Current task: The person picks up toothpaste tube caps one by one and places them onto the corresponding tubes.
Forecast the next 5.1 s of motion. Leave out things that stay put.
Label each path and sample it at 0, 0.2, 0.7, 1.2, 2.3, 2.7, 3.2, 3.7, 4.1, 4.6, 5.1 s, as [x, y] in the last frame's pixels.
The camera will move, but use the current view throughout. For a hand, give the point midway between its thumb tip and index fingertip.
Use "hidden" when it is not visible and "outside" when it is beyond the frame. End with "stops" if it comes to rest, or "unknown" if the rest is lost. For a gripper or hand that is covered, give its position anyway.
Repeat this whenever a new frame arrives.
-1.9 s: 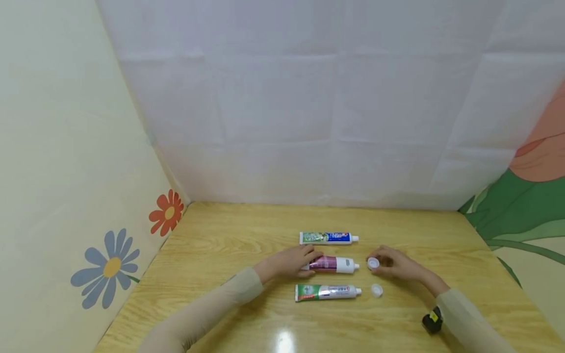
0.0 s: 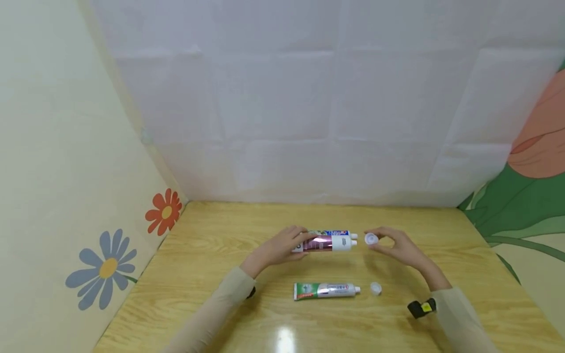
magenta and white toothpaste tube: [323, 243] [324, 241] [327, 238] [327, 239] [328, 233] stops
pale lilac-white toothpaste cap: [371, 239] [370, 238] [369, 237] [366, 239] [365, 232] stops
left hand: [302, 246] [303, 244] [306, 242] [306, 243] [307, 235] stops
right hand: [358, 240] [358, 239] [356, 238] [352, 241] [352, 235] [351, 233] [351, 235] [353, 237] [348, 232] [353, 233] [353, 235]

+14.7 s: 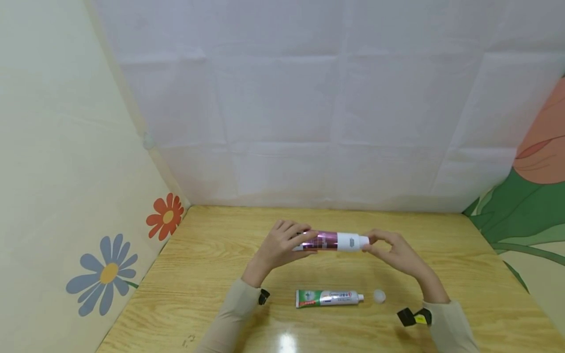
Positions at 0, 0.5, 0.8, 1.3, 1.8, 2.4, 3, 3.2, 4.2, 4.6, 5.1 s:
magenta and white toothpaste tube: [328, 241] [328, 241] [327, 241] [327, 241] [328, 242] [329, 242] [324, 239] [325, 242] [329, 252] [329, 257] [329, 260]
pale lilac-white toothpaste cap: [365, 241] [364, 242] [364, 242] [364, 242] [364, 243] [365, 244] [362, 241] [361, 244] [365, 254] [364, 258] [364, 261]
left hand: [307, 245] [307, 244] [307, 245] [307, 245] [308, 245] [309, 246] [305, 244] [306, 246] [304, 252] [302, 257] [300, 262]
right hand: [354, 246] [352, 245] [353, 246] [353, 247] [353, 247] [356, 248] [348, 246] [348, 248] [353, 256] [353, 261] [353, 263]

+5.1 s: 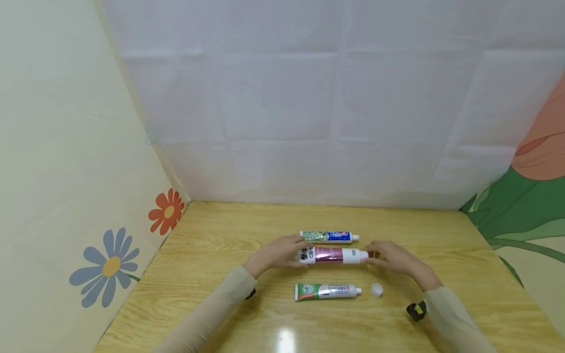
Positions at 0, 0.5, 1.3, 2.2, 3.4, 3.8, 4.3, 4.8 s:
left hand: [301, 257] [301, 260] [301, 261] [301, 259] [307, 277] [311, 286] [314, 294] [314, 290]
right hand: [353, 258] [351, 260] [352, 261] [353, 259] [360, 273] [362, 283] [364, 289] [364, 289]

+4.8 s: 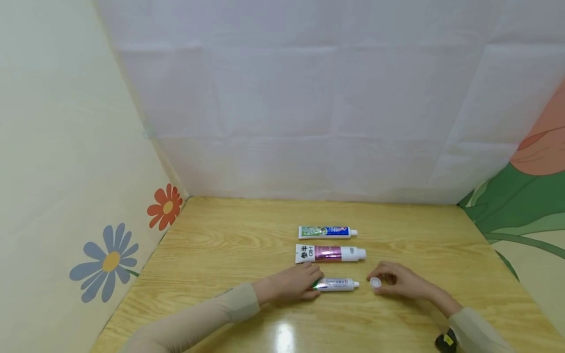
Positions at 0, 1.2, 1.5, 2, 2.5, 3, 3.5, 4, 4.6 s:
green and silver toothpaste tube: [325, 284] [322, 274] [319, 269] [318, 263] [318, 254] [317, 248] [318, 243] [321, 237] [325, 231]
white toothpaste cap: [375, 282] [371, 271] [370, 266] [370, 260] [369, 253] [368, 246] [366, 243] [365, 237] [368, 229]
left hand: [314, 285] [308, 274] [306, 271] [304, 265] [304, 257] [303, 251] [303, 246] [305, 240] [308, 233]
right hand: [362, 283] [358, 272] [357, 266] [357, 261] [355, 255] [355, 248] [354, 246] [353, 239] [355, 231]

